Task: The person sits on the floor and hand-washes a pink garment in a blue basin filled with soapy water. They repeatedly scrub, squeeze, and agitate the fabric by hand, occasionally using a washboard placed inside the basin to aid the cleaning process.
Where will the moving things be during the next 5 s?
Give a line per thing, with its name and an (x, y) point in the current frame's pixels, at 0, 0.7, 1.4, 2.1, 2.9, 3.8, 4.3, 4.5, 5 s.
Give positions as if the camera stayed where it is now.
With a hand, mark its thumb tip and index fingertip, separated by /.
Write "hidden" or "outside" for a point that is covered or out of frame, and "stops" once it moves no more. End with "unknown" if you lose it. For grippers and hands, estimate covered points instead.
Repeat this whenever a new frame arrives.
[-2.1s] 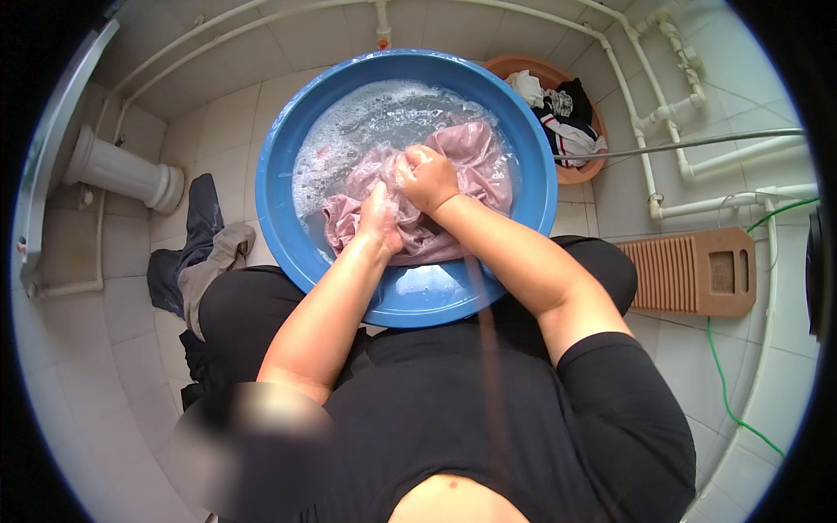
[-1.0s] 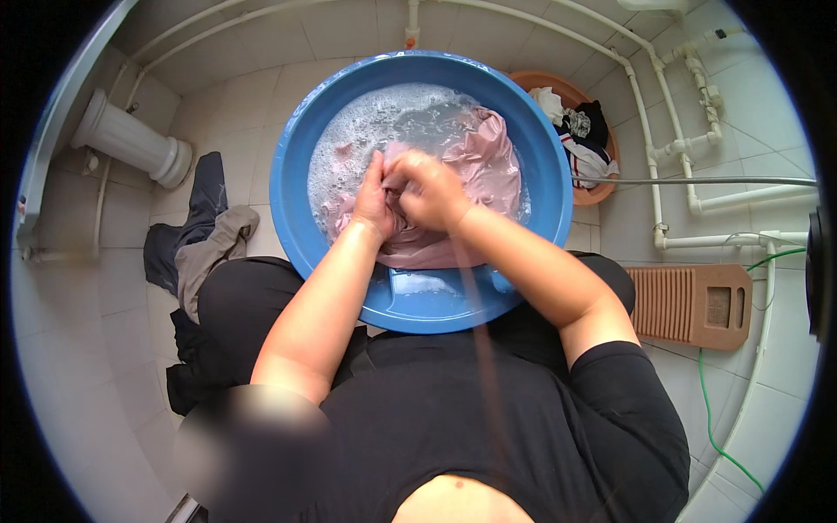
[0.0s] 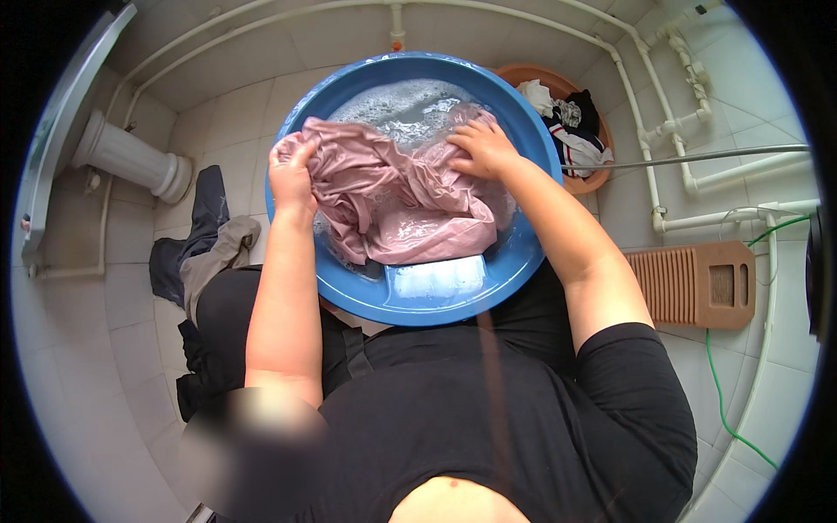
pink garment: (399, 196) (419, 206) (416, 211) (418, 196) (449, 185) (424, 210) (439, 190) (448, 197) (424, 208)
left hand: (313, 140)/(311, 134) (373, 194)/(368, 177) (389, 204)/(379, 198) (339, 157)/(356, 152) (370, 150)/(402, 162) (390, 181)/(389, 169) (373, 162)/(393, 165) (395, 166)/(412, 170) (396, 156)/(429, 164)
right hand: (452, 161)/(451, 133) (463, 162)/(465, 148) (472, 181)/(486, 174) (474, 130)/(470, 130) (391, 207)/(385, 194) (441, 172)/(453, 159) (364, 229)/(376, 218) (395, 182)/(403, 183) (440, 137)/(456, 143)

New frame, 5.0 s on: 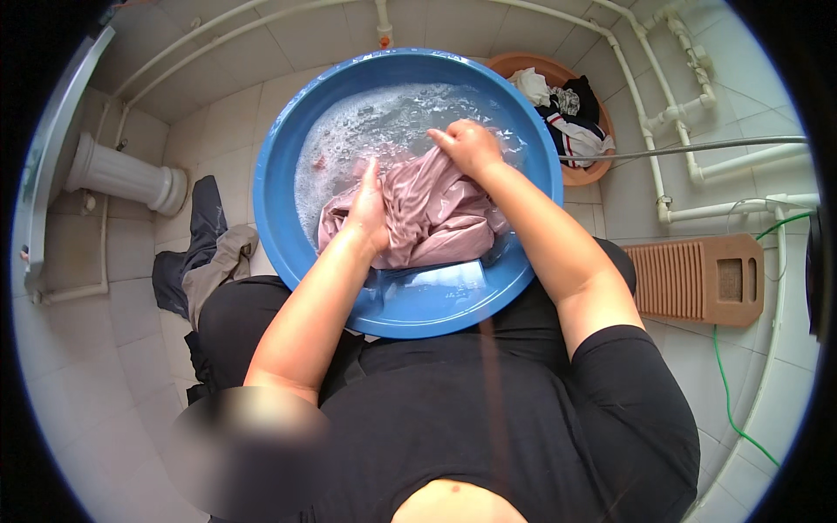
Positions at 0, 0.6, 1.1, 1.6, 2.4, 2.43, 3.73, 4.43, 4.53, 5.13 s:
pink garment: (418, 212) (442, 187) (419, 204) (417, 195) (405, 186) (402, 187) (395, 164) (405, 146) (409, 157) (388, 211)
left hand: (385, 161)/(420, 166) (359, 160)/(390, 159) (400, 256)/(388, 178) (395, 246)/(361, 179) (330, 206)/(329, 191) (325, 209)/(324, 195) (397, 185)/(355, 143) (370, 147)/(390, 111) (375, 152)/(403, 118) (343, 179)/(348, 157)
right hand: (431, 136)/(449, 141) (385, 208)/(384, 180) (449, 181)/(441, 144) (457, 153)/(461, 150) (469, 198)/(462, 143) (467, 200)/(458, 144) (446, 169)/(453, 142) (465, 106)/(429, 133) (459, 102)/(408, 119) (417, 178)/(399, 187)

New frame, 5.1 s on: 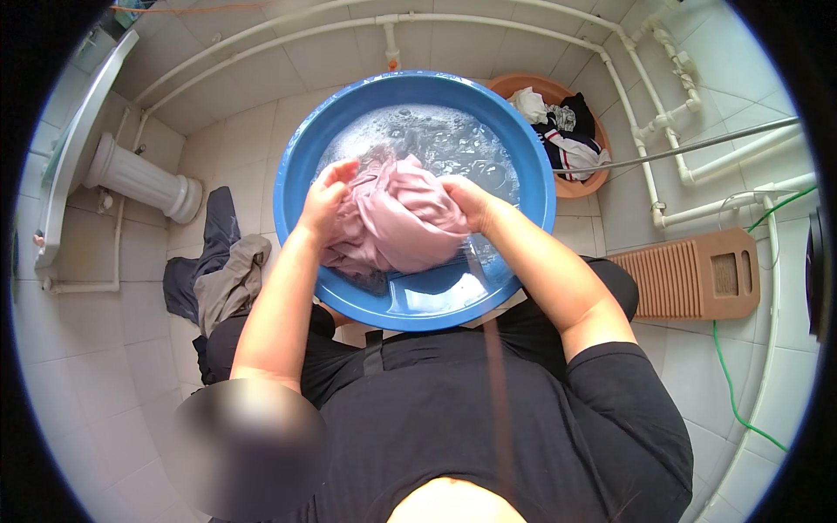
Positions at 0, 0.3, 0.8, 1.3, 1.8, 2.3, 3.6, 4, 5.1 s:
pink garment: (396, 216) (411, 229) (388, 223) (397, 226) (380, 222) (377, 210) (374, 223) (374, 226) (376, 234)
left hand: (356, 186)/(361, 167) (422, 193)/(415, 174) (419, 221)/(413, 214) (408, 200)/(407, 203) (422, 235)/(417, 235) (413, 204)/(411, 205) (419, 239)/(415, 232) (416, 242)/(412, 232) outside
right hand: (422, 185)/(406, 194) (443, 187)/(449, 178) (422, 212)/(431, 215) (421, 201)/(427, 195) (425, 240)/(430, 234) (423, 205)/(430, 197) (420, 250)/(426, 241) (423, 254)/(425, 232) outside

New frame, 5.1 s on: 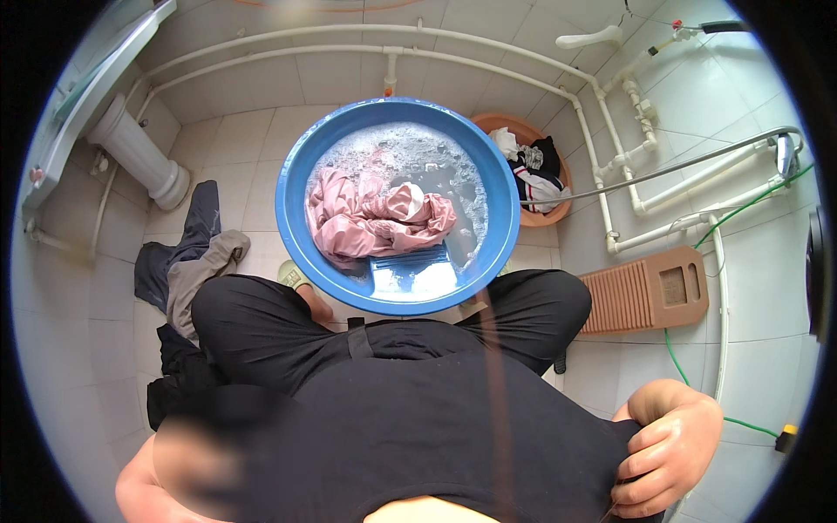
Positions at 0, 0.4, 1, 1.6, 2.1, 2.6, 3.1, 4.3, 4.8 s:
pink garment: (379, 217) (379, 217) (373, 218) (413, 194) (405, 195) (406, 200) (432, 228) (420, 229) (418, 233)
right hand: (645, 501)/(635, 505) outside (421, 219)/(424, 199) (417, 205)/(415, 171) (421, 204)/(431, 189) (433, 206)/(432, 210) (404, 211)/(416, 192) (407, 239)/(416, 222) (408, 247)/(414, 231)

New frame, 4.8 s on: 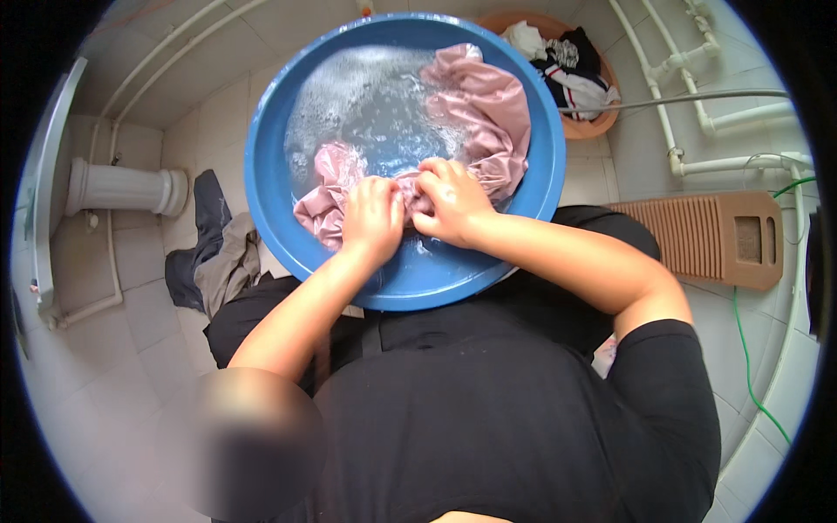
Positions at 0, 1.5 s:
pink garment: (432, 183) (429, 130)
left hand: (402, 194)/(396, 186) (356, 188)/(349, 157)
right hand: (419, 207)/(424, 184) (410, 167)/(405, 132)

